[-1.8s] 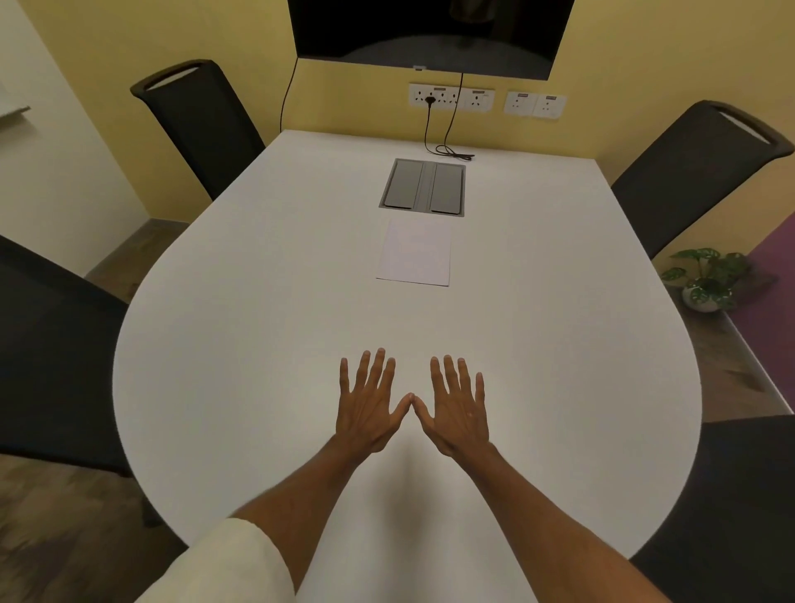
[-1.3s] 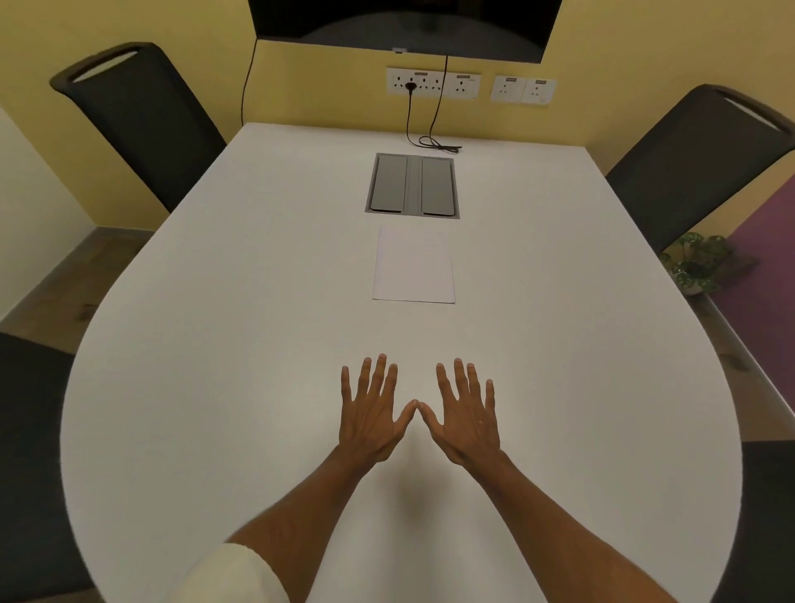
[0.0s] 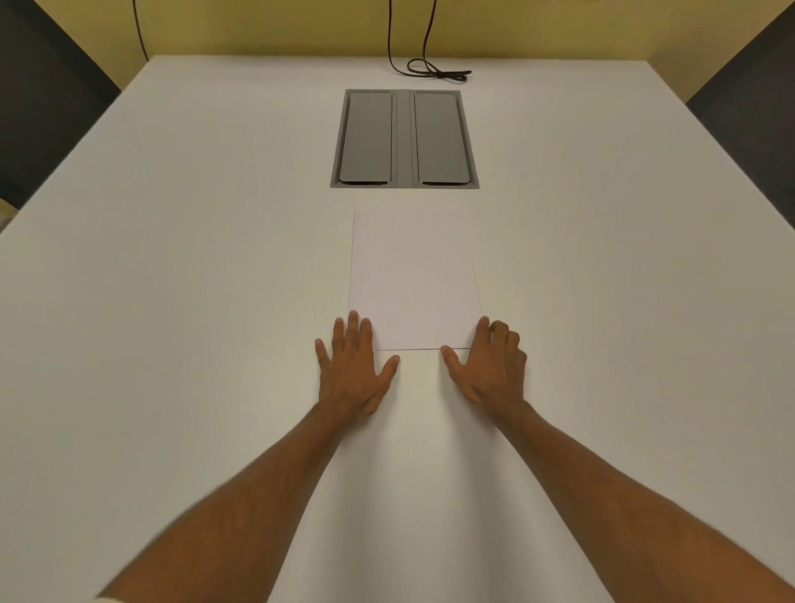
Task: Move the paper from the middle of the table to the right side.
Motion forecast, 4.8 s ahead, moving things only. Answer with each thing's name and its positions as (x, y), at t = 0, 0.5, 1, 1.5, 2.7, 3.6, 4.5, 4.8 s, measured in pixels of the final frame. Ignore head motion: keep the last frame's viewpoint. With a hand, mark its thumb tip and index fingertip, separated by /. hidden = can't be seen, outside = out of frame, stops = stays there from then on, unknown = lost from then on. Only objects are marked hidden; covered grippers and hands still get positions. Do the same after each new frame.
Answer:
left hand: (392, 352)/(361, 316) (393, 360)/(364, 326) (388, 360)/(365, 327) (362, 343)/(335, 336) unknown
right hand: (448, 343)/(486, 319) (474, 341)/(488, 327) (485, 333)/(485, 327) (509, 356)/(517, 347) unknown

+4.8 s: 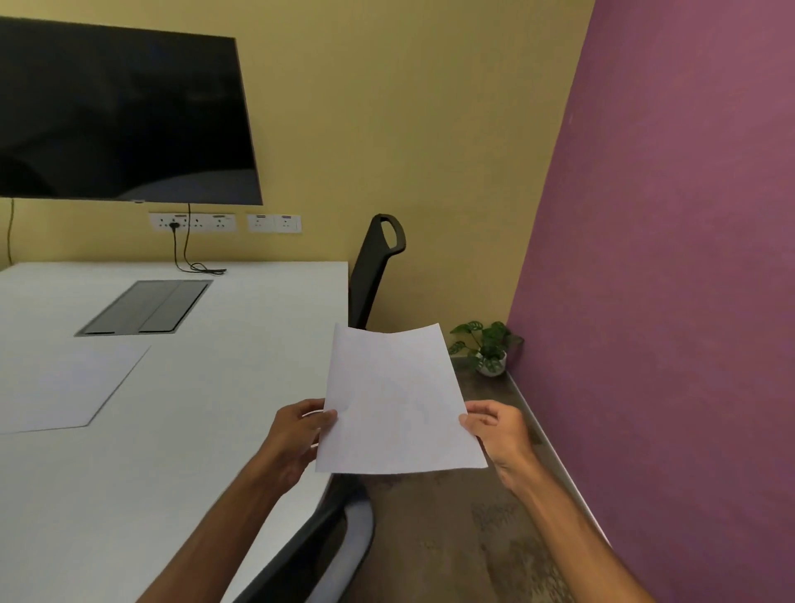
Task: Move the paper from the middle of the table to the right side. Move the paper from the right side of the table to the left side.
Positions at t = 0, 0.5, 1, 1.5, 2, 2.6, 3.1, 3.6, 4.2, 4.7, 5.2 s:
white paper sheet: (395, 400) (401, 326) (389, 254) (374, 226) (326, 225) (292, 252) (283, 284) (287, 305) stops
left hand: (334, 413)/(336, 407) (358, 336)/(357, 331) (359, 267)/(357, 263) (356, 239)/(350, 238) (318, 242)/(311, 240) (295, 268)/(286, 266) (292, 299)/(283, 301) (298, 318)/(291, 320) (302, 319)/(280, 323) stops
right hand: (460, 419)/(461, 410) (450, 332)/(451, 327) (425, 258)/(425, 255) (401, 223)/(399, 221) (348, 221)/(346, 219) (311, 247)/(307, 246) (304, 279)/(299, 276) (305, 297)/(301, 296) (307, 299)/(293, 296) stops

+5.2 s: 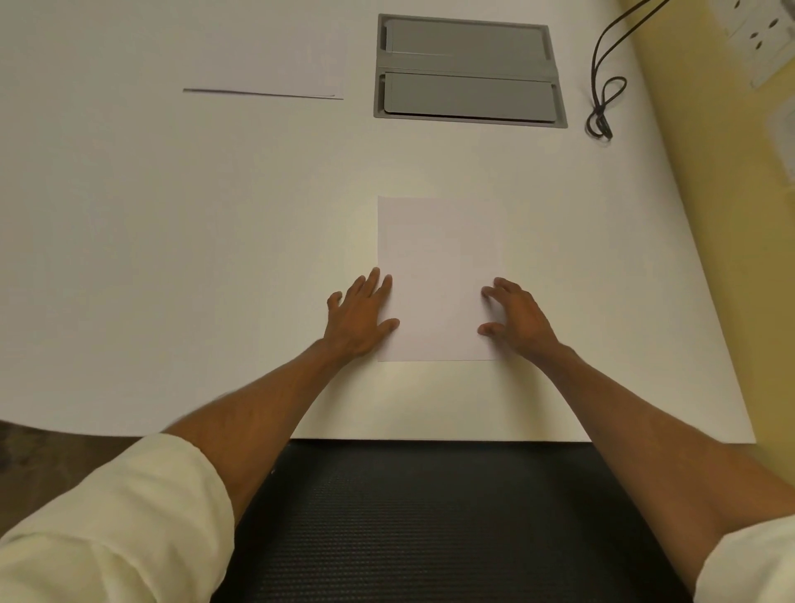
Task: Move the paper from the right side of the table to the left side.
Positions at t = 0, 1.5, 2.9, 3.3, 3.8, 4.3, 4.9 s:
left hand: (394, 317)/(384, 274) outside unknown
right hand: (480, 329)/(487, 290) outside unknown

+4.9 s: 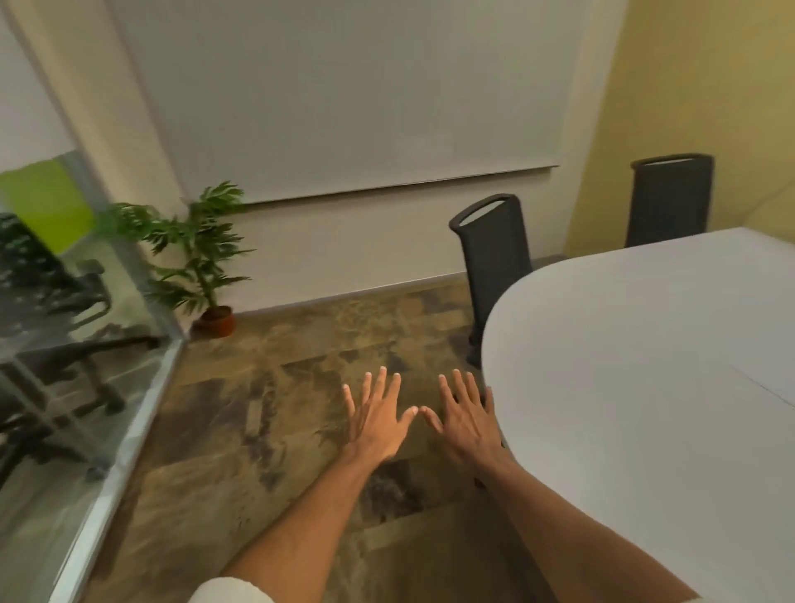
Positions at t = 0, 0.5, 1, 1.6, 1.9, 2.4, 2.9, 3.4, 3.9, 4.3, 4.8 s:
white paper sheet: (768, 367) (768, 367) (768, 367) (768, 367) (768, 367) (768, 367) (768, 367) outside outside outside outside
left hand: (419, 400)/(399, 365) (501, 358)/(493, 330) (599, 329)/(595, 312) (681, 334)/(692, 320) (720, 342)/(732, 328) (748, 352)/(751, 347) (762, 374)/(768, 360) (753, 383)/(762, 374) (752, 381)/(760, 376) (752, 373)/(754, 366) (739, 338)/(728, 340)
right hand: (427, 401)/(447, 368) (505, 358)/(533, 345) (603, 328)/(635, 334) (693, 327)/(740, 344) (729, 345)/(779, 355) (760, 366)/outside outside outside outside outside outside

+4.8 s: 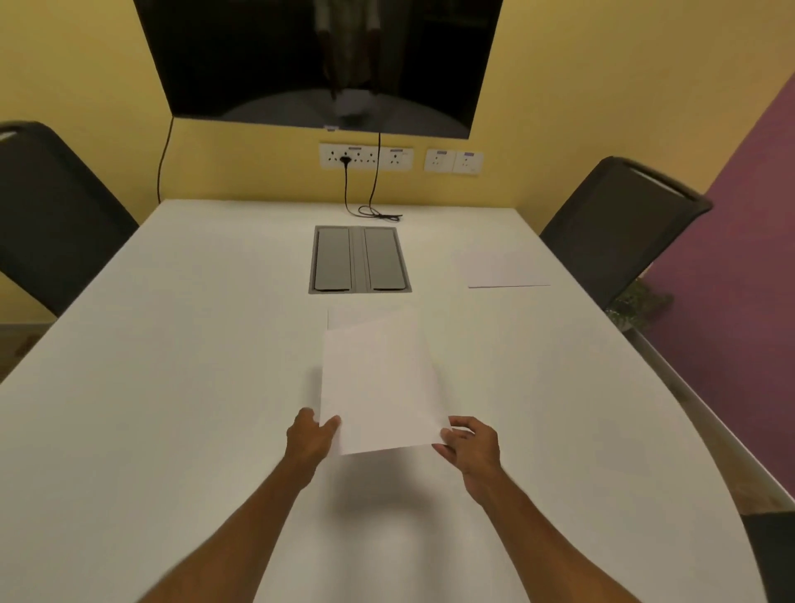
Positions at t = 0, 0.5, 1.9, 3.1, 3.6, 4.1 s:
white paper sheet: (379, 383) (430, 436) outside (633, 496) (568, 513) (557, 538)
left hand: (336, 421)/(323, 423) (366, 497)/(369, 478) outside outside/(750, 601) outside/(640, 600) outside
right hand: (443, 439)/(447, 428) (519, 531)/(520, 519) outside (772, 497)/(763, 481) (670, 508)/(665, 495) (646, 528)/(635, 513)

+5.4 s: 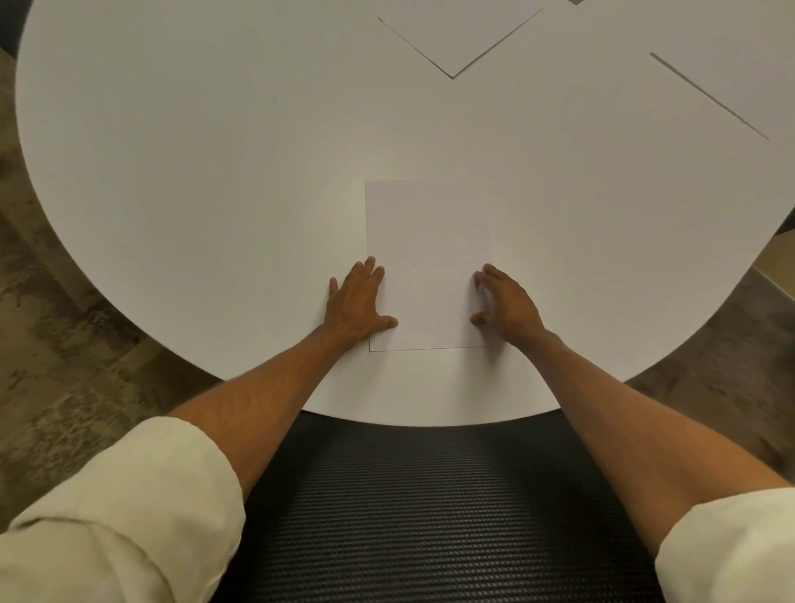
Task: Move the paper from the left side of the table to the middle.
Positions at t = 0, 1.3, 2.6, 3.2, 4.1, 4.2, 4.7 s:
white paper sheet: (430, 265) (459, 265) stops
left hand: (396, 317)/(375, 262) (180, 265)/(141, 210) outside outside (382, 28)/(397, 0) (388, 35)/(401, 10) (374, 49)/(380, 46)
right hand: (474, 319)/(480, 274) (248, 256)/(310, 198) outside/(157, 7) outside (404, 40)/(439, 54) (417, 50)/(449, 64) (440, 64)/(456, 74)

